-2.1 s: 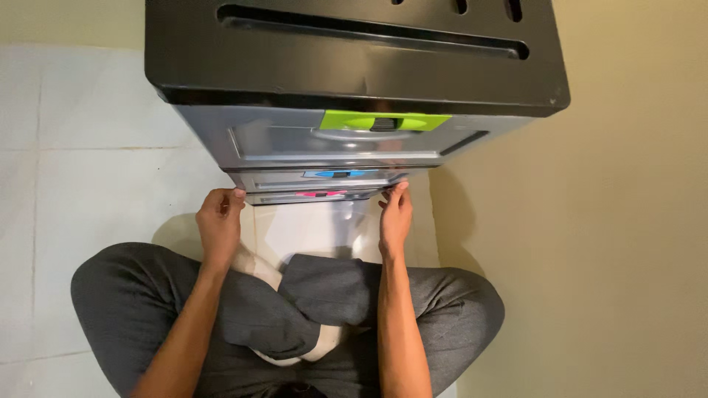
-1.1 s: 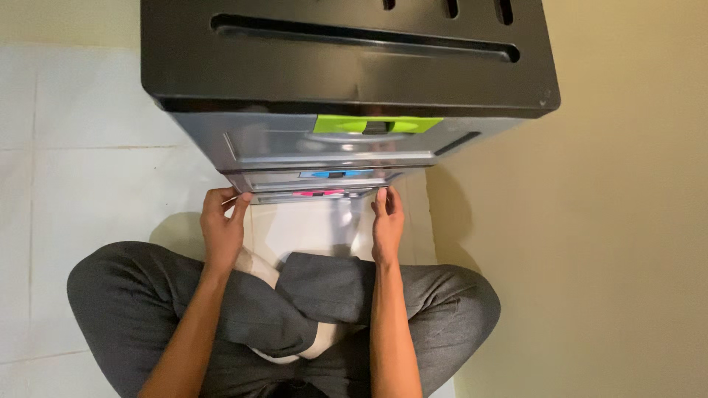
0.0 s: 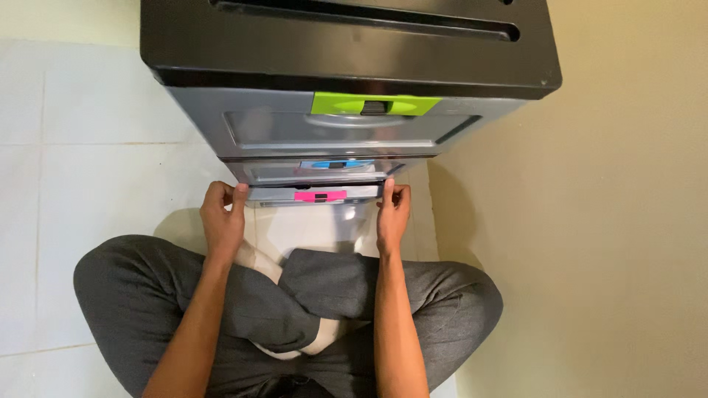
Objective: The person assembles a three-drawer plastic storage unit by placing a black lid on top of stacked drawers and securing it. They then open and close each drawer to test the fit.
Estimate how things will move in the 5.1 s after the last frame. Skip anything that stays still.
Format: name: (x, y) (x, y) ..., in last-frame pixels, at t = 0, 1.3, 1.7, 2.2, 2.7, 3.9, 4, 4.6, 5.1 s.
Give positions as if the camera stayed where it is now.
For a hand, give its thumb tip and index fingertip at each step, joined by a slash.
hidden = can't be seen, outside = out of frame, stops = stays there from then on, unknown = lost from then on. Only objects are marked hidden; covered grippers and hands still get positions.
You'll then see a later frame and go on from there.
gray plastic drawer with pink latch: (317, 197) (317, 203) (313, 210) (314, 209) (320, 202) (316, 193) (316, 196) (316, 223) (315, 230)
left hand: (244, 184)/(237, 199) (242, 181)/(238, 209) (240, 181)/(239, 219) (245, 178)/(242, 205) (253, 169)/(250, 203) (250, 157)/(240, 183) (250, 159)/(240, 190) (253, 206)/(242, 245) (266, 249)/(242, 253)
right hand: (391, 181)/(386, 193) (389, 179)/(389, 201) (388, 179)/(387, 211) (388, 179)/(382, 196) (386, 170)/(380, 183) (380, 162)/(387, 173) (380, 161)/(387, 178) (375, 202)/(385, 219) (369, 234)/(386, 224)

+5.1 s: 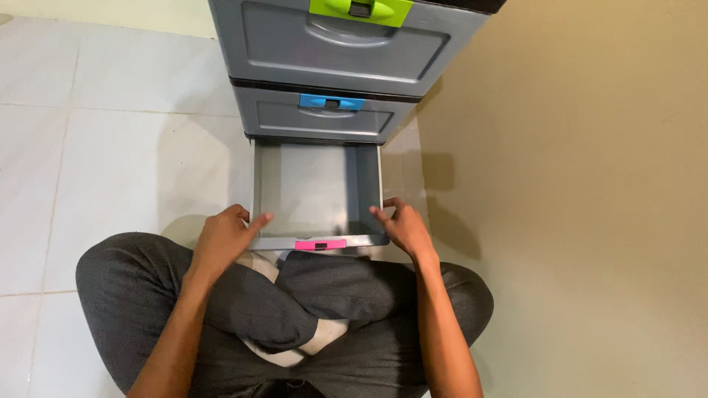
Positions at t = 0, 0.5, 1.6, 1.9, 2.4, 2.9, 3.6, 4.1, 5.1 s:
gray plastic drawer with pink latch: (319, 205) (322, 202) (324, 177) (324, 173) (321, 165) (322, 164) (325, 160) (327, 158) (329, 151)
left hand: (270, 218)/(247, 225) (265, 251)/(254, 218) (272, 206)/(257, 185) (272, 199)/(257, 178) (272, 187)/(252, 143) (271, 177)/(251, 136) (275, 171)/(257, 134) (278, 164)/(262, 130) (279, 153)/(262, 134)
right hand: (371, 211)/(387, 206) (381, 246)/(387, 207) (380, 201)/(386, 185) (380, 194)/(384, 178) (376, 182)/(381, 160) (377, 179)/(395, 142) (375, 175)/(393, 143) (375, 171)/(393, 144) (380, 159)/(396, 141)

